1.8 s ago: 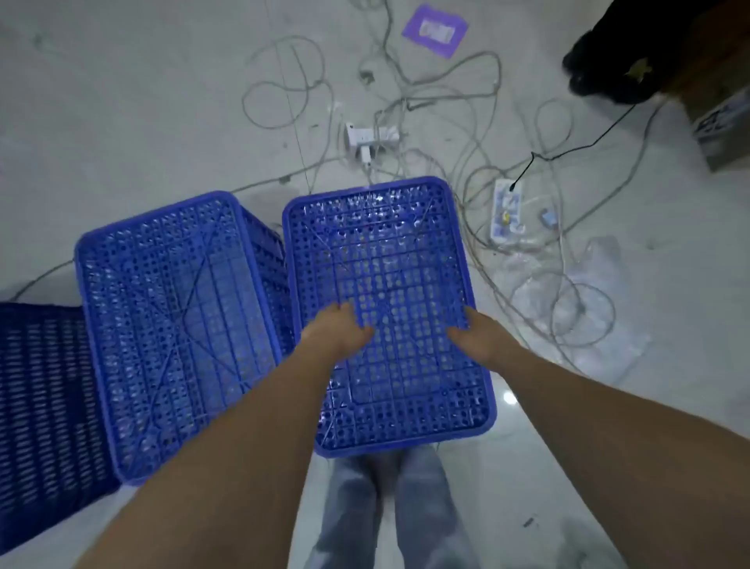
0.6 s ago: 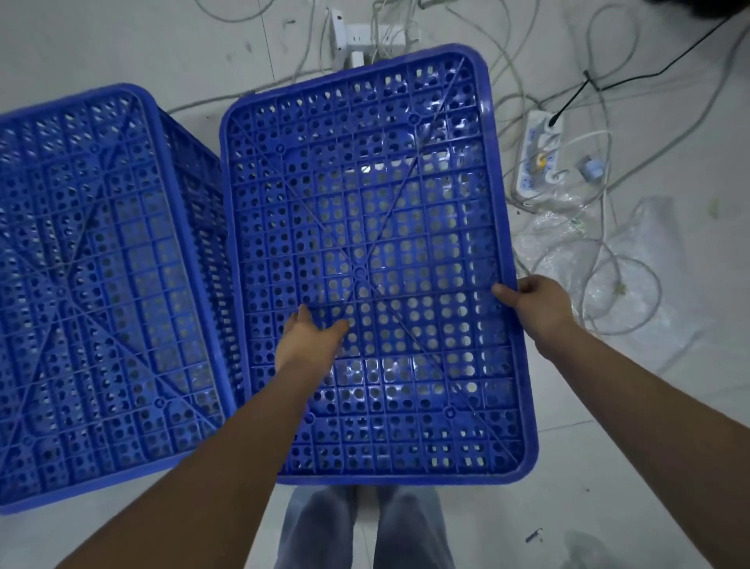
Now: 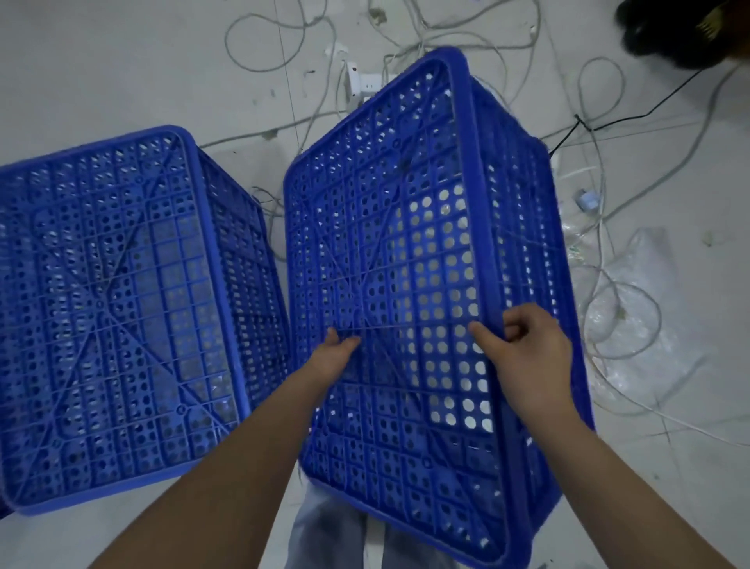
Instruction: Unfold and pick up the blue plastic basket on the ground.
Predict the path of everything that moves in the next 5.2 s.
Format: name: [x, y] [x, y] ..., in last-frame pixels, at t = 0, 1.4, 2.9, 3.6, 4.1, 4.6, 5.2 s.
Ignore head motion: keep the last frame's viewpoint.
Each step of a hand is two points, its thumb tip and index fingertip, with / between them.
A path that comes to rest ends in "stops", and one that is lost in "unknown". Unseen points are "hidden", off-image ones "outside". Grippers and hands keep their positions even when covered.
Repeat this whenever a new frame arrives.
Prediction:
blue perforated plastic basket: [428, 305] [439, 288] [436, 285] [433, 292] [413, 291] [414, 290] [426, 310]
left hand: [356, 331]/[328, 326] [347, 299]/[343, 310] [355, 309]/[319, 301] [334, 294]/[328, 287] [306, 315]/[294, 306] [301, 333]/[315, 299] [333, 371]/[341, 355]
right hand: [473, 324]/[502, 337] [395, 308]/[388, 303] [493, 296]/[507, 296] [341, 363]/[342, 363] [318, 418]/[336, 382] [336, 413]/[345, 371] [419, 454]/[410, 418]

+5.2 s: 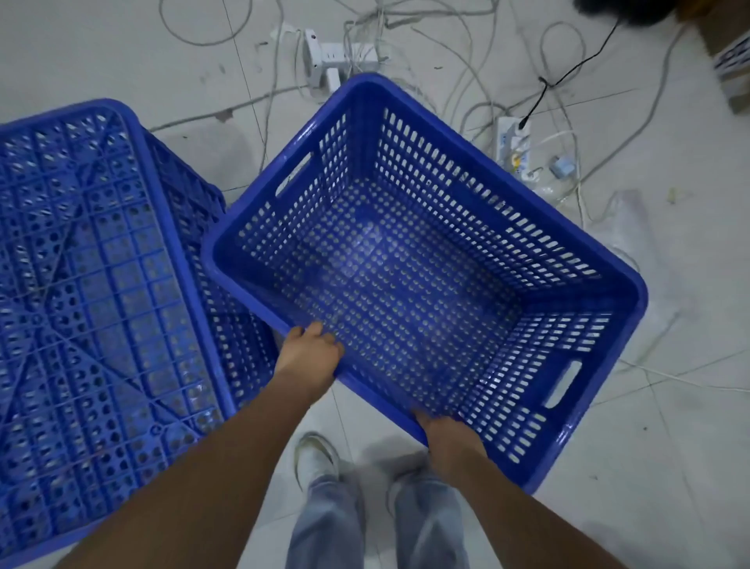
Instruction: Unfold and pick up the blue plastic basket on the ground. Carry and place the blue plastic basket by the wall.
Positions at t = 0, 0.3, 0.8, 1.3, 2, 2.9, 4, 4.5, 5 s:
blue perforated plastic basket: [422, 287] [420, 308] [366, 303] [363, 304] [365, 310] [367, 315] hidden hidden hidden
left hand: [329, 364]/[334, 346] [350, 412]/[350, 392] [341, 430]/[336, 411] [362, 431]/[357, 414] [362, 405]/[350, 399] [182, 323]/[155, 338] unknown
right hand: [430, 441]/[415, 405] [470, 462]/[447, 427] [463, 442]/[440, 412] [488, 414]/[455, 383] [484, 414]/[469, 396] [547, 281]/[566, 278] unknown

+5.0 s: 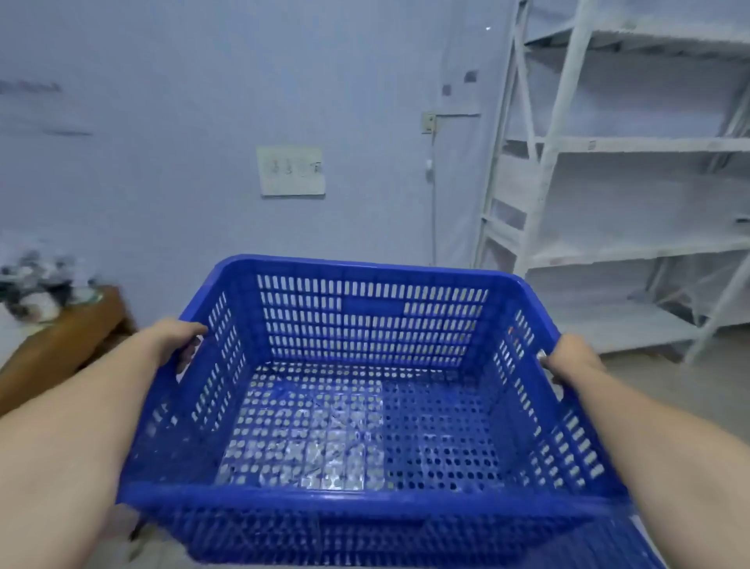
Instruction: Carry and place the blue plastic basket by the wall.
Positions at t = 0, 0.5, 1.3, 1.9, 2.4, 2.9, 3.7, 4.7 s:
blue perforated plastic basket: [375, 405] [299, 335] [303, 276] [314, 295] [306, 328] [315, 354] [317, 356] [316, 343]
left hand: [205, 334]/[192, 343] [160, 312]/[156, 315] [219, 268]/[219, 268] [253, 295]/[250, 298] [249, 330]/[242, 339] [264, 357]/[261, 361] [272, 358]/[265, 367] [296, 328]/[289, 331]
right hand: [545, 359]/[553, 361] [415, 297]/[421, 299] [382, 264]/[388, 264] [373, 288]/[381, 296] [363, 321]/[367, 323] [369, 349]/[371, 351] [369, 350]/[371, 353] [346, 328]/[352, 330]

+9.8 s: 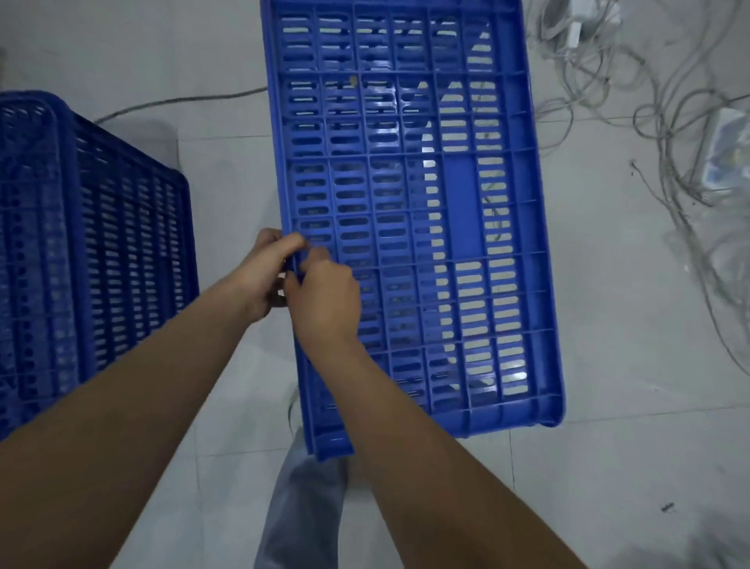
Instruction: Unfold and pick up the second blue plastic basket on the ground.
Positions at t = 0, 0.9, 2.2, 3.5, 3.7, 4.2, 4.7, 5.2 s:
blue perforated plastic basket: [412, 223] [473, 232] [369, 250] [439, 264] [442, 257] [426, 259] [423, 261] [388, 231]
left hand: [311, 244]/[300, 244] [383, 249]/[340, 211] [309, 231]/[270, 215] [349, 288]/[343, 268] [337, 276]/[337, 261] [315, 276]/[304, 256] [322, 277]/[320, 245] [298, 319]/[299, 296]
right hand: [297, 264]/[311, 255] [476, 255]/[471, 245] [383, 261]/[394, 262] [302, 309]/[302, 315] [296, 296]/[307, 308] [295, 334]/[321, 300] [298, 348]/[324, 300] [354, 383]/[345, 336]

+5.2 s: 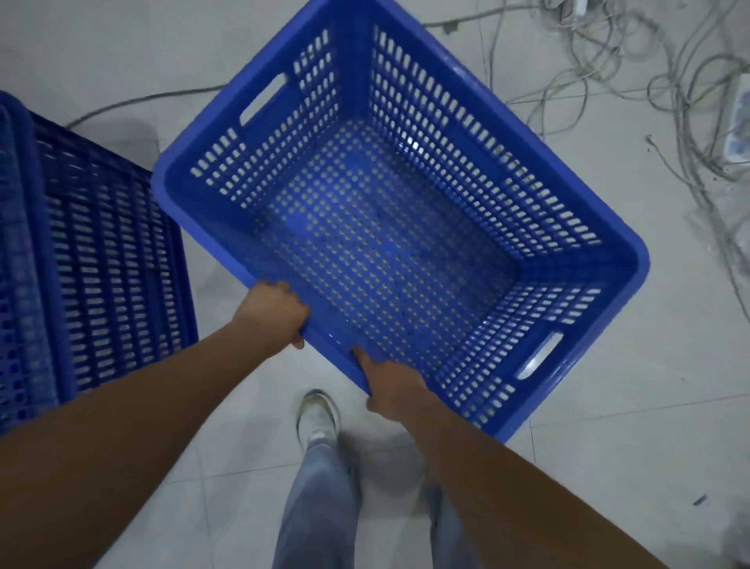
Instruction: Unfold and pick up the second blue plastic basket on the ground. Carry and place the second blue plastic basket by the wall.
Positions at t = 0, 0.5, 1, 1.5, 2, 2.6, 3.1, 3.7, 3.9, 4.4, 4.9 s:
blue perforated plastic basket: [396, 229] [376, 249] [370, 270] [370, 294] [367, 303] [369, 302] [372, 352] hidden hidden hidden hidden
left hand: [303, 332]/[302, 307] [361, 403]/[338, 384] [406, 412]/[383, 395] [382, 421]/[366, 433] [189, 296]/[122, 292] [192, 308]/[181, 318] outside unknown
right hand: [369, 399]/[355, 346] [449, 404]/[401, 373] [487, 396]/[444, 371] [462, 437]/[441, 398] [546, 265]/[543, 277] [553, 266]/[579, 271] outside unknown

